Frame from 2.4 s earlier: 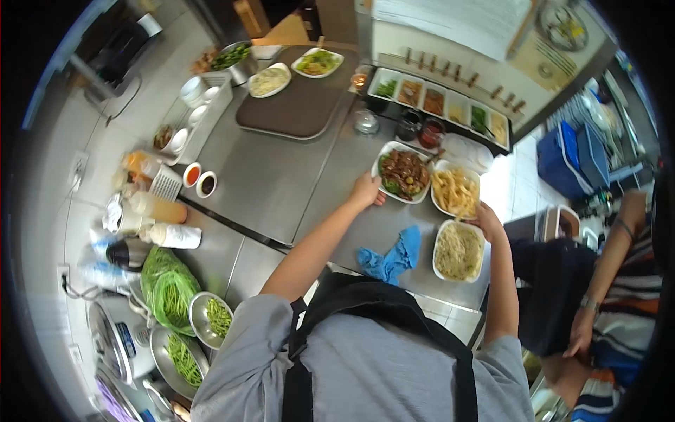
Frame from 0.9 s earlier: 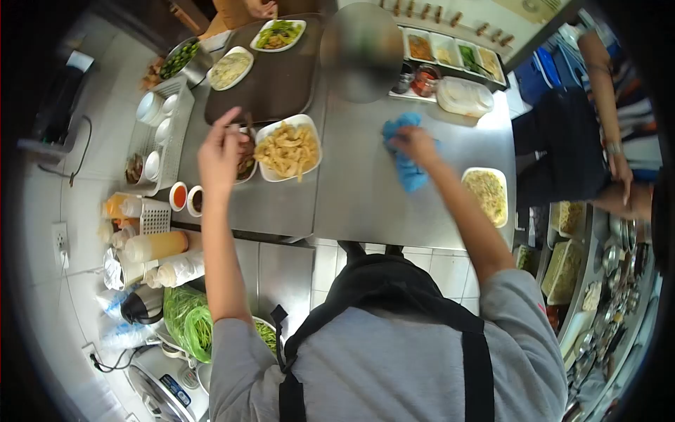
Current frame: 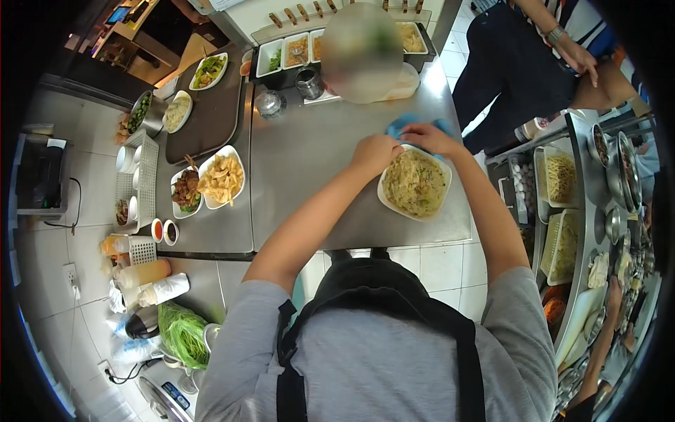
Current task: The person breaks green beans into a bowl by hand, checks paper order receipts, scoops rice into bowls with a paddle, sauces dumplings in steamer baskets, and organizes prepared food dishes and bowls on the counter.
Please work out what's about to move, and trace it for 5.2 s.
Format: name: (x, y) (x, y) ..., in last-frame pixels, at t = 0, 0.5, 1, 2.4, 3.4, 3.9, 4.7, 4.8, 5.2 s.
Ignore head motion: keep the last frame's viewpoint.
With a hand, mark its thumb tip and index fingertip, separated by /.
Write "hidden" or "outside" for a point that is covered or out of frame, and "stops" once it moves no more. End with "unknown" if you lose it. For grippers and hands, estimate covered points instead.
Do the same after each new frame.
white dish of fried rice: (415, 183) (405, 181) (354, 173) (203, 236) stops
blue cloth: (420, 129) (440, 148) (393, 209) hidden (352, 160) stops
brown steamer basket of dumplings: hidden hidden hidden outside outside outside (292, 355) (293, 326) (295, 236)
round white plate: hidden hidden hidden outside outside (288, 420) (275, 371) (280, 347) (293, 266)
left hand: (400, 150)/(392, 151) (383, 151)/(378, 154) (335, 196)/(333, 190) (97, 320)/(102, 313) outside outside (302, 371)/(279, 366) (302, 353)/(280, 343) (302, 282)/(278, 268)
right hand: (406, 137)/(404, 137) (436, 165)/(438, 160) (381, 208)/(384, 203) (345, 185)/(343, 176) (295, 349)/(284, 343) (280, 399)/(274, 394) (300, 341)/(295, 326) (310, 303)/(309, 293) (320, 206)/(327, 210)

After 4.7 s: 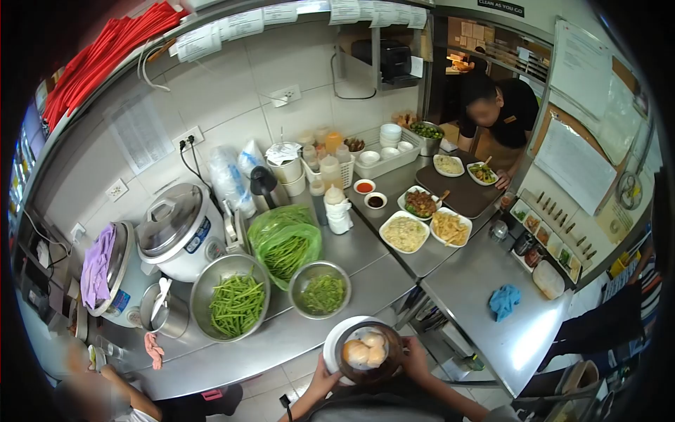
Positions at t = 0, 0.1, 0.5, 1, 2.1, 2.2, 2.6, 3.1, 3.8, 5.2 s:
blue cloth: (504, 302) (504, 302) (504, 302) (504, 302) (504, 302) (504, 302) (533, 319) (536, 315) (540, 306) (535, 307)
brown steamer basket of dumplings: (369, 352) (399, 338) (457, 299) (462, 285) (513, 288) (514, 288) (532, 248) (494, 272) (457, 284) (462, 281)
dark steamer basket of dumplings: hidden hidden (465, 318) (470, 302) (519, 285) stops
round white plate: (346, 346) (375, 338) (444, 309) (461, 312) (456, 285) stops
round white plate: hidden hidden (457, 333) (464, 321) (502, 304) (500, 294) stops
paper-wrapped squeeze bottle: (337, 210) (337, 210) (337, 210) (337, 210) (337, 210) (337, 210) (337, 210) (337, 210) (337, 210) (357, 195)
left hand: (344, 371)/(331, 348) (373, 360)/(363, 337) (441, 322)/(431, 301) (451, 308)/(439, 287) (508, 268)/(501, 260) (516, 270)/(509, 266) (534, 234)/(527, 240) (496, 256)/(487, 260) (451, 273)/(440, 273) (375, 199)/(359, 189)
right hand: (392, 351)/(400, 339) (426, 339)/(429, 334) (482, 301)/(477, 308) (492, 277)/(488, 280) (529, 296)/(529, 293) (536, 294)/(536, 291) (538, 311)/(543, 307) (535, 320)/(541, 310) (538, 315)/(542, 310) (472, 230)/(476, 216)

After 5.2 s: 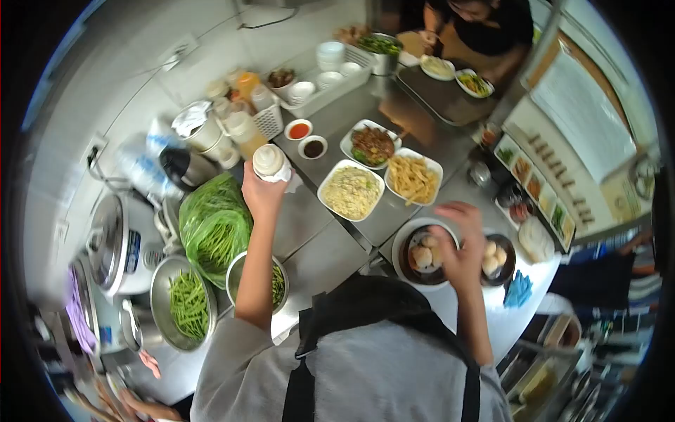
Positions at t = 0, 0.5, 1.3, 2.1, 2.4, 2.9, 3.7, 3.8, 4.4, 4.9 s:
white dish of meat and greens: (371, 145) (371, 145) (371, 145) (371, 145) (371, 145) (371, 145) (371, 147) (370, 149) (407, 91) (407, 91)
white dish of fried strips: (413, 177) (413, 177) (413, 177) (413, 177) (413, 177) (413, 177) (413, 177) (413, 177) (412, 176) (436, 130)
white dish of fried rice: (351, 190) (351, 190) (351, 190) (351, 190) (351, 190) (351, 190) (351, 190) (351, 190) (351, 168) (378, 123)
paper-wrapped squeeze bottle: (271, 166) (470, 250) (480, 266) (528, 266) (488, 204) (258, 204) (255, 177) stops
wooden clothespin: hidden hidden hidden hidden hidden hidden (405, 138) (404, 140) (448, 176) (468, 137)
left hand: (293, 170)/(269, 160) (417, 254)/(405, 211) (382, 277)/(381, 262) (352, 265)/(350, 251) (333, 266)/(326, 245) (275, 228)/(247, 206) (280, 187)/(247, 174) (305, 201)/(276, 186) (345, 186)/(339, 183) (372, 135)/(368, 131)
right hand: (435, 231)/(443, 210) (472, 273)/(479, 231) (494, 278)/(484, 252) (543, 270)/(531, 249) (483, 226)/(499, 182) (272, 222)/(269, 187) (396, 134)/(388, 127) (397, 133)/(392, 128) (435, 185)/(443, 184) (452, 142)/(460, 141)

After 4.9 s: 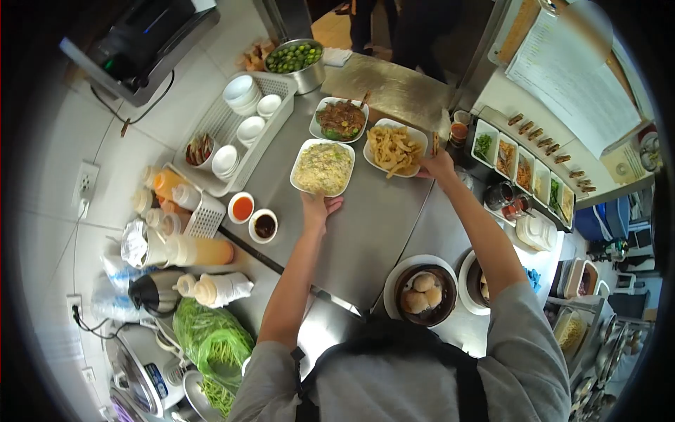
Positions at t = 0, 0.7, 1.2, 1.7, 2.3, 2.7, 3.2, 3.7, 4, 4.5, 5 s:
white dish of fried strips: (394, 148) (403, 124) stops
white dish of fried rice: (323, 168) (328, 148) stops
blue cloth: (534, 279) (534, 279) (534, 279) (534, 279) (520, 299) (513, 312) (513, 312) hidden hidden hidden hidden
brown steamer basket of dumplings: (425, 294) (425, 294) (424, 292) (414, 287) (408, 284) stops
round white plate: (420, 290) (420, 290) (419, 291) (412, 287) (402, 285) stops
small white sauce dish: hidden hidden hidden hidden hidden (227, 158) (269, 169) (273, 187) stops
clear squeeze bottle of brown sauce: (174, 224) (174, 224) (174, 224) (174, 224) (174, 224) (174, 224) (174, 224) (168, 219) (164, 219) (239, 208) (291, 184)
wooden clothespin: (436, 145) (519, 122) (515, 105) (513, 118) hidden hidden hidden hidden hidden hidden hidden
left hand: (321, 189)/(315, 182) (374, 274)/(375, 263) (390, 294)/(387, 274) (379, 278)/(382, 261) (326, 224)/(322, 224) (225, 175)/(223, 169) (274, 189)/(266, 184) (175, 215)/(165, 213) (163, 218)/(150, 210) (200, 284)/(159, 244) (222, 369)/(221, 367)
right hand: (417, 160)/(427, 152) (524, 122)/(525, 118) (521, 107)/(519, 102) (524, 138)/(527, 123) (527, 289)/(531, 293) (525, 246)/(528, 232) (432, 220)/(426, 208) (436, 226)/(432, 218) (336, 256)/(325, 248) (251, 233)/(248, 185) (316, 180)/(301, 168)

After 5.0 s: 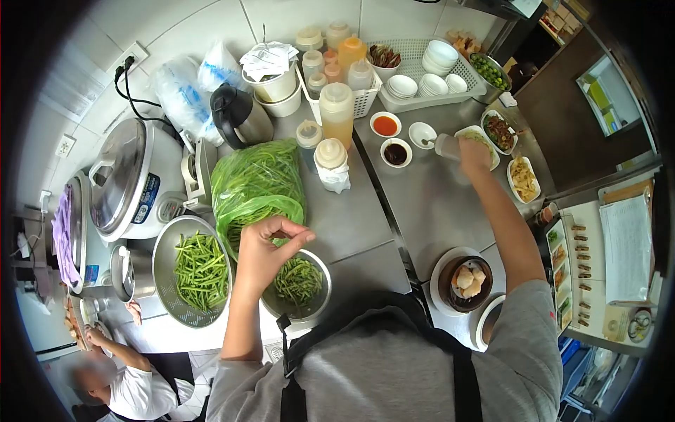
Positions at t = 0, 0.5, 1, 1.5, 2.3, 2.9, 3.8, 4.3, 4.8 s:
blue cloth: hidden hidden hidden hidden hidden (517, 352) (502, 358) (489, 364) (508, 352)
clear squeeze bottle of brown sauce: (451, 147) (455, 147) (457, 152) (351, 50) (364, 87) hidden hidden hidden hidden
left hand: (305, 236)/(304, 233) (334, 244)/(333, 236) (343, 248)/(344, 241) (350, 259)/(356, 250) (385, 280)/(385, 277) (511, 331)/(517, 321) (510, 319)/(513, 309) (502, 327)/(503, 310) (457, 310)/(484, 264)
right hand: (465, 160)/(463, 143) (468, 145)/(467, 146) (457, 163)/(464, 143) (342, 69)/(358, 44) (546, 227)/(550, 218) (523, 345)/(525, 348) (508, 356)/(510, 353) (479, 366)/(487, 364) (511, 355)/(518, 348)

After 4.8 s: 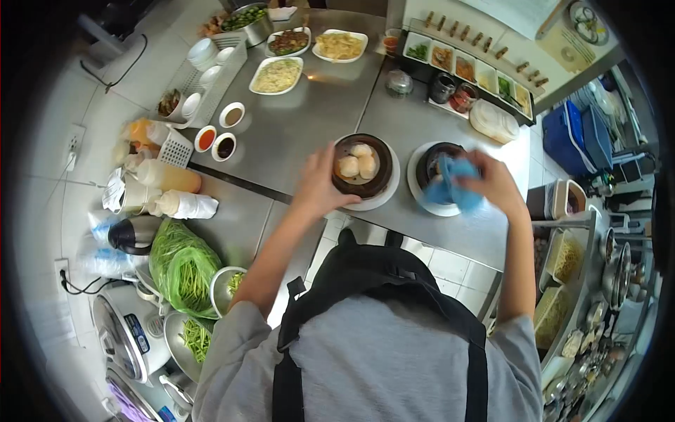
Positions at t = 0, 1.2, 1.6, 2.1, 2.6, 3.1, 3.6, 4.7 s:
blue cloth: (454, 181) (385, 177) (378, 170) (453, 222) (481, 221) stops
brown steamer basket of dumplings: (361, 165) (350, 162) (344, 166) (344, 164) (343, 166) (339, 168) (345, 167) (323, 163)
round white plate: (367, 175) (367, 175) (367, 175) (344, 171) (344, 169) (344, 171) (345, 171) (319, 159)
wooden clothespin: (541, 82) (541, 82) (541, 82) (541, 82) (538, 79) (534, 77) (399, 111) hidden
left hand: (354, 199)/(327, 143) (344, 173)/(320, 144) (323, 143)/(321, 145) (317, 170)/(317, 169) (322, 179)/(312, 179) (318, 181)/(311, 182) (320, 179)/(314, 178) (294, 175)/(284, 174)
right hand: (459, 181)/(462, 168) (386, 167)/(383, 156) (381, 164)/(376, 152) (465, 212)/(460, 203) (538, 87)/(542, 74) (537, 74)/(536, 69) (407, 98)/(403, 93) (364, 142)/(355, 147)

